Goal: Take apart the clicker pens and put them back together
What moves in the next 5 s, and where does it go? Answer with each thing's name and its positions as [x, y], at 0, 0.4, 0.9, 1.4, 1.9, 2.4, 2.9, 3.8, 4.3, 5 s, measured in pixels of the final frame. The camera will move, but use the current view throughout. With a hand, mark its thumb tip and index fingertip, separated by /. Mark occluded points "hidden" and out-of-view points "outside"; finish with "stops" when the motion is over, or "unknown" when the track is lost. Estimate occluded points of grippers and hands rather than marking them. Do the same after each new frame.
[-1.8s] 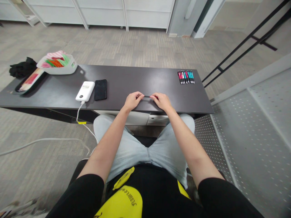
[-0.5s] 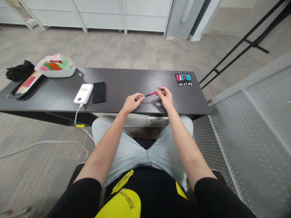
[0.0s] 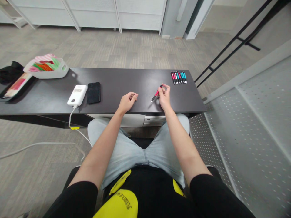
red clicker pen: [156, 96] [155, 96] [162, 84] [171, 79] stops
left hand: [138, 95]/[136, 98] [138, 95]/[136, 98] [140, 98]/[139, 98] [141, 100]/[140, 98] [142, 100]/[140, 98] [141, 99]/[139, 96] stops
right hand: [158, 85]/[161, 84] [157, 85]/[160, 82] [158, 79]/[159, 77] [170, 76]/[169, 74] [170, 77]/[169, 74] [159, 91]/[158, 92] [160, 97]/[158, 97] stops

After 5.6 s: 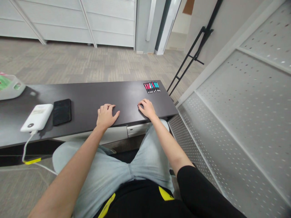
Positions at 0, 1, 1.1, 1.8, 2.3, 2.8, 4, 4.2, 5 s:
bunch of red and teal pens: [152, 87] [149, 86] [148, 86] [120, 86] [86, 93] [86, 98] [85, 99] [87, 99] [84, 99]
left hand: [118, 111]/[116, 106] [117, 110]/[115, 106] [117, 110]/[115, 106] [119, 110]/[117, 105] [118, 112]/[121, 109] [119, 111]/[118, 107] [117, 113]/[120, 107] [116, 112]/[118, 107] [120, 112]/[116, 107]
right hand: [139, 106]/[136, 108] [146, 89]/[155, 84] [146, 90]/[153, 84] [121, 90]/[120, 88] [87, 96]/[91, 87] [85, 95]/[94, 89] [80, 101]/[88, 91] [82, 99]/[90, 90] [97, 99]/[94, 99]

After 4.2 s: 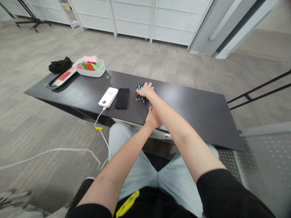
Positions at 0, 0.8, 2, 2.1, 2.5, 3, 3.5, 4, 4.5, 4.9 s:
teal clicker pen: hidden [146, 94] [193, 115] [192, 115] [191, 112] [188, 105] [182, 103] [183, 104] stops
small metal pen tip: hidden hidden hidden hidden [178, 112] [182, 102] [176, 99] [176, 100] [171, 98] [165, 98]
black pen grip section: hidden hidden [187, 121] [186, 121] [182, 113] [184, 103] [178, 101] [178, 102] stops
left hand: [162, 115]/[164, 110] [164, 116]/[162, 109] [165, 113]/[163, 108] [165, 113]/[163, 108] [169, 111]/[169, 105] [185, 101]/[178, 105] [178, 96]/[171, 102] [182, 95]/[169, 104] [178, 93]/[168, 104] [166, 99]/[168, 98]
right hand: [136, 91]/[144, 84] [147, 95]/[145, 95] [194, 113]/[198, 106] [195, 112]/[199, 107] [190, 109]/[200, 111] [189, 106]/[187, 110] [181, 103]/[179, 107] stops

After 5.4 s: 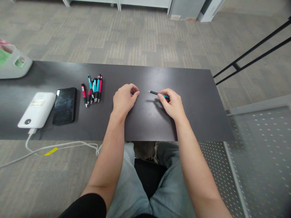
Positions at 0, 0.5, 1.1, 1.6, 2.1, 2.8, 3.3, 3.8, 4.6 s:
teal clicker pen: [161, 95] [161, 91] [151, 91] [156, 90] [158, 92] [158, 93] [160, 95] [163, 93] [169, 94]
black pen grip section: [154, 93] [156, 87] [148, 84] [150, 85] [151, 87] [151, 89] [148, 86] [141, 81] [154, 88]
small pen spring: hidden hidden hidden hidden hidden hidden hidden [157, 81] [168, 79]
white ink refill: hidden hidden hidden hidden hidden hidden [154, 91] [160, 86] [168, 85]
left hand: [136, 94]/[138, 94] [143, 91]/[141, 85] [156, 76]/[152, 85] [159, 79]/[150, 85] [162, 83]/[150, 89] [160, 82]/[150, 89] [151, 77]/[144, 85] [140, 70]/[136, 80] [163, 89]/[151, 89]
right hand: [157, 94]/[158, 97] [158, 91]/[159, 95] [150, 88]/[147, 98] [151, 90]/[154, 94] [154, 92]/[154, 93] [149, 94]/[154, 92] [151, 95]/[154, 91] [157, 89]/[160, 94] [157, 87]/[160, 91]

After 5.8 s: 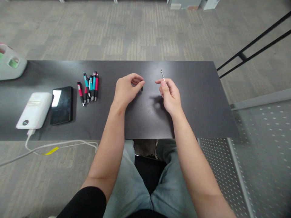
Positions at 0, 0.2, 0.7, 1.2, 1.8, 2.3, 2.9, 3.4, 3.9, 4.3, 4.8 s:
small pen spring: [162, 73] [162, 73] [160, 74] [156, 78] [148, 82] [143, 78] [147, 91] [148, 91] [147, 89] [147, 89] hidden
white ink refill: [163, 78] [163, 78] [161, 78] [158, 81] [152, 86] [156, 80] [158, 79] [157, 79] [157, 79] [156, 79] [155, 81]
left hand: [144, 84]/[143, 82] [143, 87]/[142, 86] [143, 99]/[142, 84] [142, 100]/[141, 87] [152, 80]/[146, 84] [145, 79]/[143, 79] [146, 92]/[146, 94] [151, 92]/[146, 91] [149, 93]/[150, 89] [146, 94]/[148, 89] [153, 85]/[149, 82]
right hand: [156, 79]/[154, 86] [157, 78]/[155, 85] [162, 79]/[154, 88] [156, 81]/[153, 91] [149, 88]/[148, 94] [155, 83]/[152, 91] [157, 80]/[154, 90] [154, 81]/[152, 89] [155, 82]/[152, 90] [155, 83]/[152, 91] [151, 84]/[151, 91]

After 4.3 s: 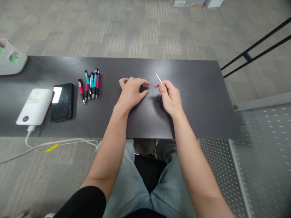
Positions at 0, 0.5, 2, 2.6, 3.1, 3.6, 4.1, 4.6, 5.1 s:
teal clicker pen: hidden hidden [171, 85] [170, 86] [167, 88] [170, 84] [170, 84] [159, 92] [163, 88]
white ink refill: [159, 78] [157, 79] [152, 89] [149, 89] stops
left hand: [148, 93]/[150, 88] [155, 84]/[151, 81] [154, 100]/[154, 98] [139, 91]/[140, 86] [140, 96]/[142, 84] [144, 93]/[143, 83] [158, 98]/[161, 82] [154, 88]/[157, 87] [155, 93]/[156, 94]
right hand: [158, 81]/[154, 89] [154, 83]/[152, 90] [165, 79]/[163, 78] [161, 78]/[162, 79] [156, 83]/[160, 81] [162, 81]/[163, 78] [160, 82]/[160, 75] [148, 88]/[155, 79] [158, 85]/[164, 87]

